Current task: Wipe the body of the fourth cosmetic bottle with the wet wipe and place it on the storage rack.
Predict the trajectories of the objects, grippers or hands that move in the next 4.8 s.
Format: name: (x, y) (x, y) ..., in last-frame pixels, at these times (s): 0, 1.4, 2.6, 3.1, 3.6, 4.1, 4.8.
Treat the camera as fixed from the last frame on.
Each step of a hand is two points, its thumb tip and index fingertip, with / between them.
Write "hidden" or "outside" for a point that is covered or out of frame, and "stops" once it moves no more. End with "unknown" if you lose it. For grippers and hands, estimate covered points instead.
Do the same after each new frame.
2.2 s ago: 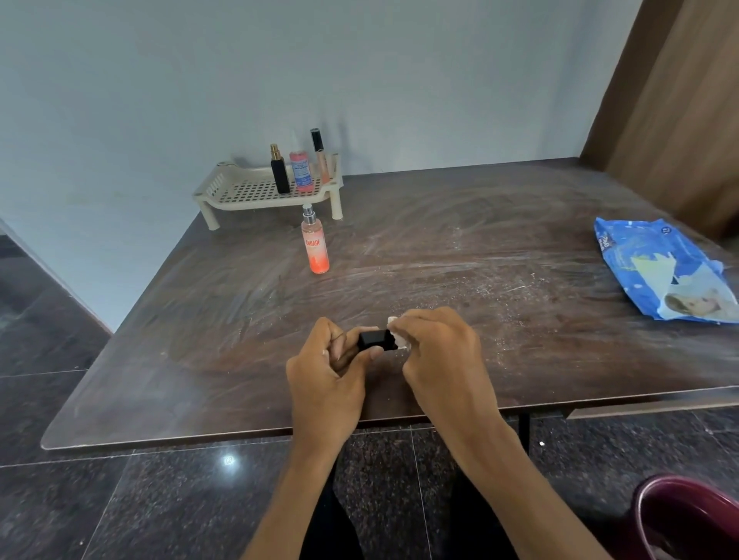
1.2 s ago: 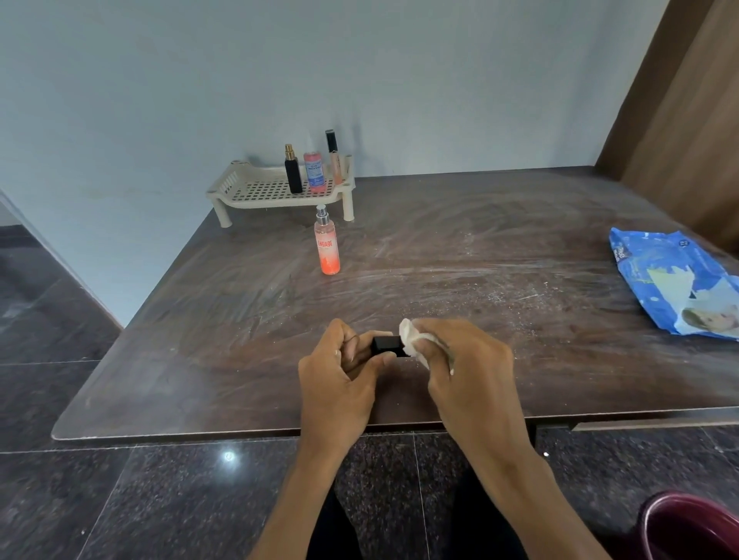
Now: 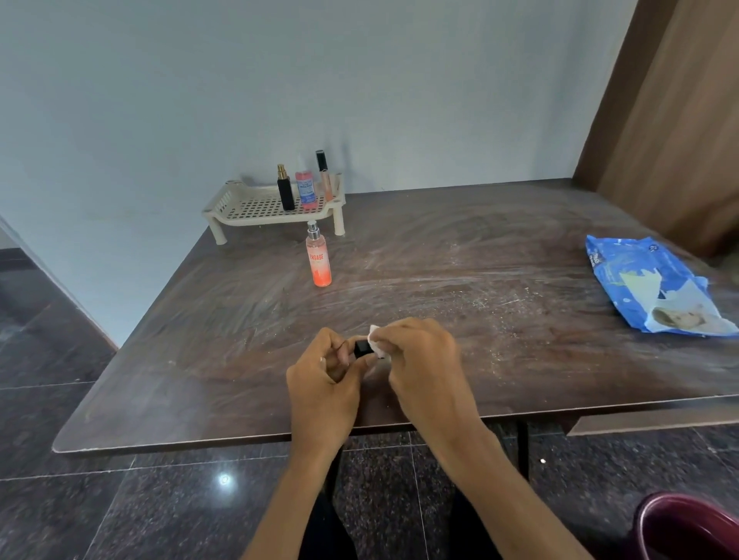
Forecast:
pink lip gloss tube with black cap: (367, 348) (398, 352) (393, 352) (393, 351) (393, 352) (365, 354) (381, 352)
white wet wipe: (376, 341) (428, 349) (409, 345) (419, 341) (411, 344) (372, 345) (388, 343)
left hand: (372, 355)/(345, 370) (378, 359)/(379, 341) (381, 360)/(384, 342) (383, 358)/(386, 341) (382, 357)/(388, 346) (373, 363)/(376, 341) (376, 358)/(377, 342)
right hand: (391, 349)/(378, 353) (439, 347)/(422, 352) (423, 356)/(403, 349) (426, 348)/(410, 340) (419, 346)/(406, 345) (389, 360)/(370, 357) (399, 351)/(384, 345)

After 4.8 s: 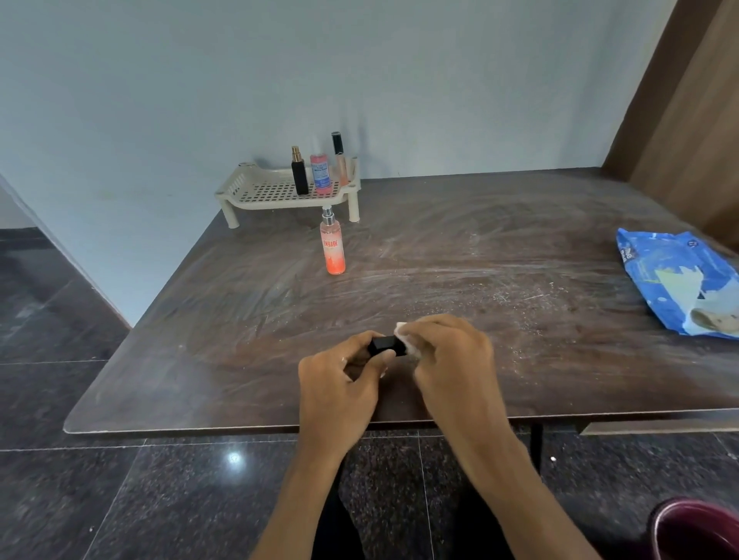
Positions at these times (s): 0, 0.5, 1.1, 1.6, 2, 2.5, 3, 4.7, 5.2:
pink lip gloss tube with black cap: (397, 345) (387, 329) (387, 330) (386, 326) (410, 340) (405, 345) (368, 348) (242, 170) hidden
white wet wipe: (404, 336) (441, 336) (443, 337) (460, 337) (459, 340) (441, 355) (373, 334) (421, 331) hidden
left hand: (391, 351)/(393, 335) (362, 337)/(360, 315) (359, 340)/(357, 315) (353, 333)/(352, 312) (378, 337)/(389, 321) (389, 341)/(383, 321) (379, 353)/(385, 326) (221, 152)/(215, 140) unknown
right hand: (415, 345)/(400, 338) (436, 317)/(432, 303) (434, 317)/(437, 301) (464, 320)/(448, 318) (457, 321)/(450, 309) (437, 342)/(432, 329) (393, 357)/(368, 340) (420, 329)/(410, 313) unknown

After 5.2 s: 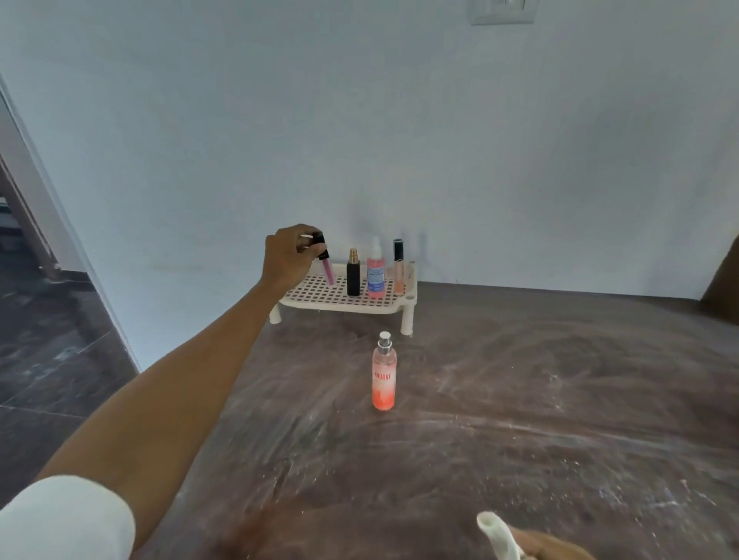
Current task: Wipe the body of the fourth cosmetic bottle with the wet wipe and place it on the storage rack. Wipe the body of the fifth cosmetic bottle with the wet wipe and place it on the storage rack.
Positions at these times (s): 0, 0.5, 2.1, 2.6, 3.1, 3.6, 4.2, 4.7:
orange-pink spray bottle: (383, 374) (383, 374) (383, 374) (393, 380) outside outside outside outside

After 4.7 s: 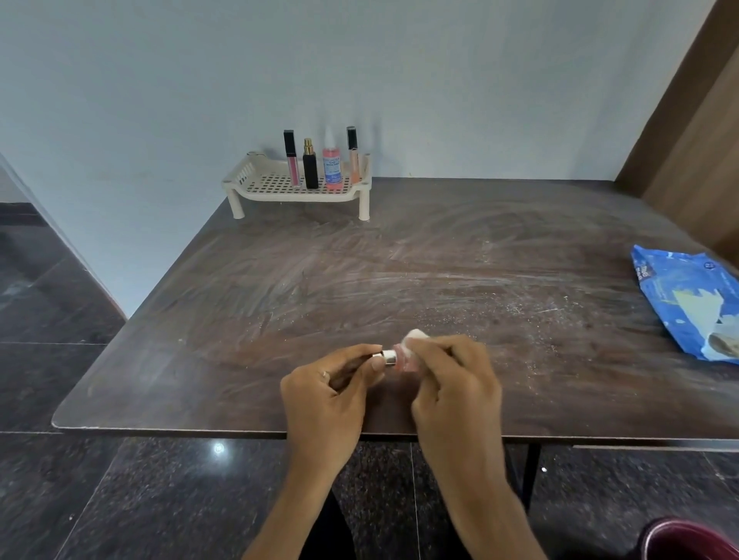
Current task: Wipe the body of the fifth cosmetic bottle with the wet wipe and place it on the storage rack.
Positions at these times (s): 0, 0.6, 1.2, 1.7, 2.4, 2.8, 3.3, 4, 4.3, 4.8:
white wet wipe: (413, 343) (397, 343) (401, 347) (399, 342) (459, 342) (436, 341) (450, 346) (424, 336) (450, 337) (427, 336)
orange-pink spray bottle: (406, 359) (430, 348) (429, 344) (433, 351) (421, 348) (415, 351) (420, 354) (407, 353) (418, 352) (410, 351)
left hand: (382, 359)/(381, 346) (384, 358)/(388, 353) (381, 355)/(385, 353) (386, 361)/(385, 353) (398, 333)/(393, 325) (397, 345)/(395, 335) (398, 351)/(395, 339) (396, 355)/(394, 342) (397, 359)/(398, 343) (399, 362)/(397, 341)
right hand: (427, 361)/(410, 343) (412, 368)/(391, 353) (422, 360)/(400, 348) (410, 364)/(392, 364) (465, 349)/(459, 334) (437, 342)/(426, 340) (456, 343)/(443, 343) (422, 346)/(412, 351) (448, 342)/(438, 333) (428, 345)/(416, 333)

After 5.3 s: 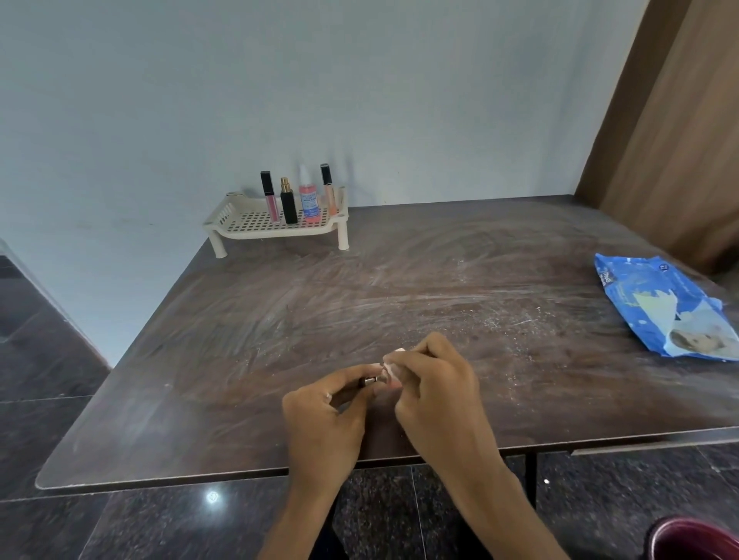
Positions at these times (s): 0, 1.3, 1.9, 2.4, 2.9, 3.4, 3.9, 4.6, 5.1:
white wet wipe: (393, 364) (416, 357) (403, 356) (395, 356) (385, 354) (392, 353) (444, 359) (410, 350) (399, 350)
orange-pink spray bottle: (389, 376) (400, 364) (393, 366) (393, 368) (382, 368) (389, 366) (401, 359) (396, 362) (396, 367)
left hand: (382, 386)/(383, 367) (392, 361)/(391, 351) (391, 364)/(386, 351) (391, 368)/(385, 352) (386, 367)/(382, 348) (388, 363)/(382, 349) (379, 358)/(383, 350) (377, 356)/(383, 353) (387, 355)/(392, 356)
right hand: (403, 372)/(387, 374) (424, 343)/(411, 336) (414, 373)/(405, 344) (404, 372)/(395, 346) (391, 367)/(383, 348) (400, 361)/(390, 341) (454, 351)/(446, 336) (411, 356)/(408, 338) (407, 359)/(399, 351)

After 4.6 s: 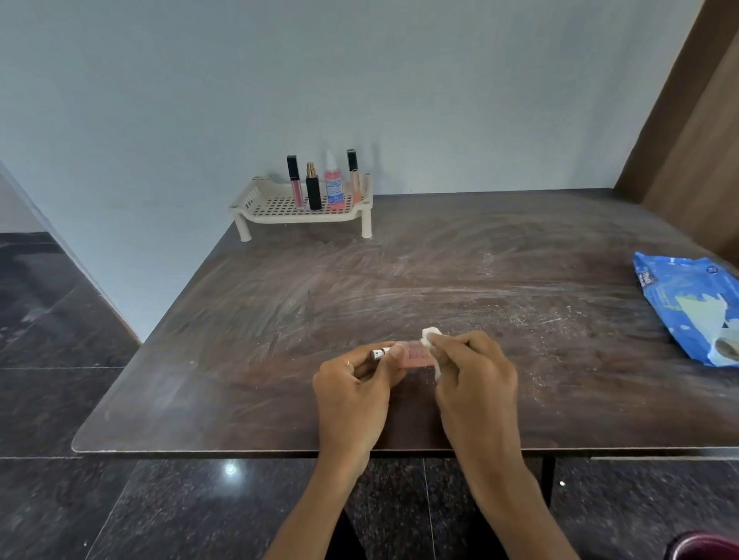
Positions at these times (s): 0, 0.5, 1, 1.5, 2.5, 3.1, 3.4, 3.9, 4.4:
white wet wipe: (432, 343) (420, 342) (455, 361) (460, 375) (428, 355) (427, 354) (458, 364) (412, 353) (410, 350)
left hand: (398, 347)/(404, 345) (409, 347)/(413, 348) (410, 358)/(411, 339) (420, 357)/(409, 342) (416, 368)/(408, 355) (419, 366)/(407, 351) (421, 354)/(411, 344) (412, 369)/(404, 345) (414, 367)/(406, 344)
right hand: (433, 349)/(430, 331) (428, 351)/(421, 343) (456, 346)/(447, 334) (462, 356)/(454, 343) (429, 351)/(421, 334) (427, 347)/(421, 332) (457, 347)/(452, 331) (413, 350)/(406, 335) (415, 347)/(406, 339)

